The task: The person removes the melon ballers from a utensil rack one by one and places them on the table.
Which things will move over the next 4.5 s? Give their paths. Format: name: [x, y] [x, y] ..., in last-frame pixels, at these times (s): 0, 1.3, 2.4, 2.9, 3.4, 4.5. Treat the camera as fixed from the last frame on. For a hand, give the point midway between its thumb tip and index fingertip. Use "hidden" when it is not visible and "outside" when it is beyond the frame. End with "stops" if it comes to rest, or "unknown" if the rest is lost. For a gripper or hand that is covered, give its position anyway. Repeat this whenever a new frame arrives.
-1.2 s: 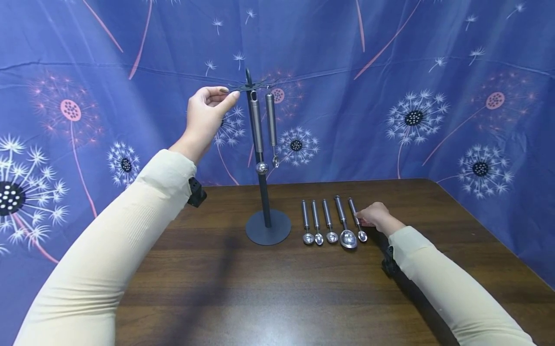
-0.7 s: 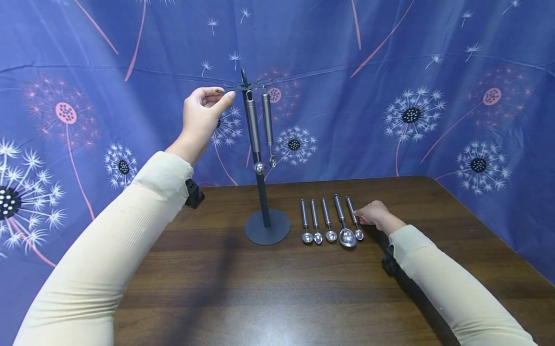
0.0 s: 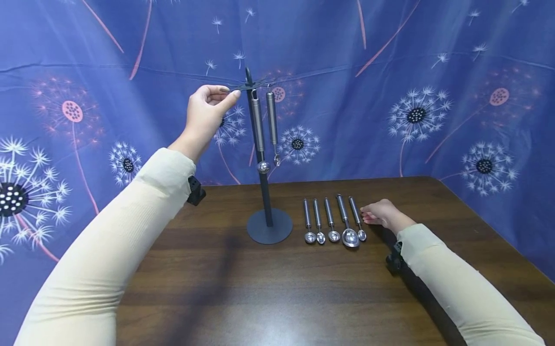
right hand: [368, 212] [348, 175] [311, 132] [293, 120] [281, 118] [279, 118]

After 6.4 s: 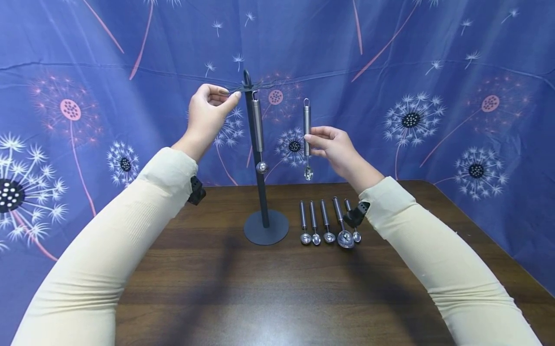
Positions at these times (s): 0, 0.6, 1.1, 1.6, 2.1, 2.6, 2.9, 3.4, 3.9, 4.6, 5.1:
steel melon baller with oval scoop: [307, 138] [321, 147] [328, 136] [330, 146] [342, 155] [350, 163] [355, 168] [362, 179] [364, 195] [366, 208] [365, 214]
left hand: [237, 92] [243, 107] [229, 94] [234, 89] [234, 87] [237, 90] stops
right hand: [313, 132] [326, 141] [333, 131] [336, 139] [348, 148] [356, 157] [361, 162] [368, 173] [368, 189] [372, 204] [372, 210]

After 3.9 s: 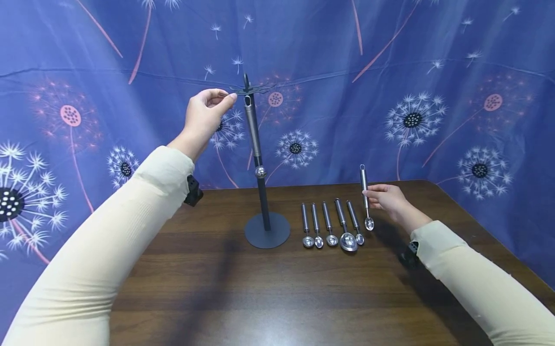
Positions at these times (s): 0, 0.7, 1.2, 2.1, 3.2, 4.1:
steel melon baller with oval scoop: [366, 197] [368, 209] [367, 216] [366, 220] stops
right hand: [370, 191] [374, 205] [374, 211] [373, 216] [373, 215] [354, 197]

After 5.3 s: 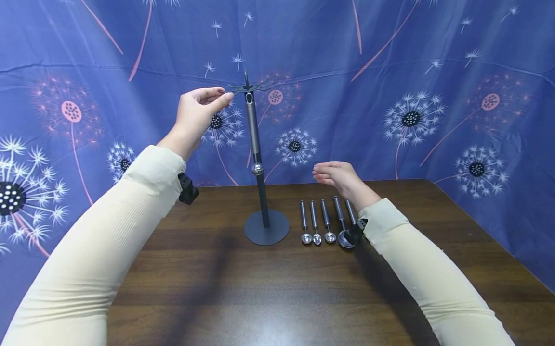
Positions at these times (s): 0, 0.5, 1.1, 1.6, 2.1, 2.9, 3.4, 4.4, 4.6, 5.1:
steel melon baller with round scoop: [253, 133] [253, 133] [253, 133] [256, 136] [256, 138] [271, 141] [285, 151] [323, 166] [332, 168] [349, 174]
right hand: [320, 167] [290, 149] [263, 135] [262, 137] [259, 140] [275, 143] [289, 152] [327, 165] [334, 167] [352, 173]

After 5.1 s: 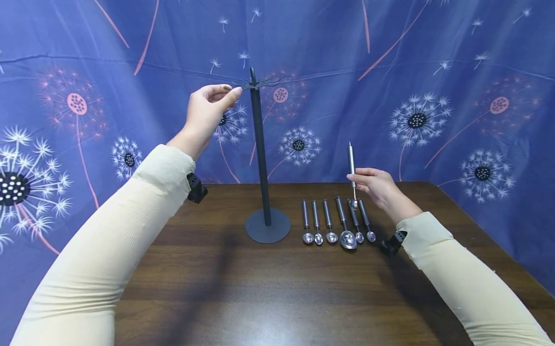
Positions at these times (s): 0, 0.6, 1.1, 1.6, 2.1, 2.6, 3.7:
steel melon baller with round scoop: [353, 175] [367, 181] [379, 192] [381, 214] [380, 218] [380, 220] hidden
right hand: [356, 174] [372, 179] [384, 190] [387, 212] [389, 218] [392, 219] unknown

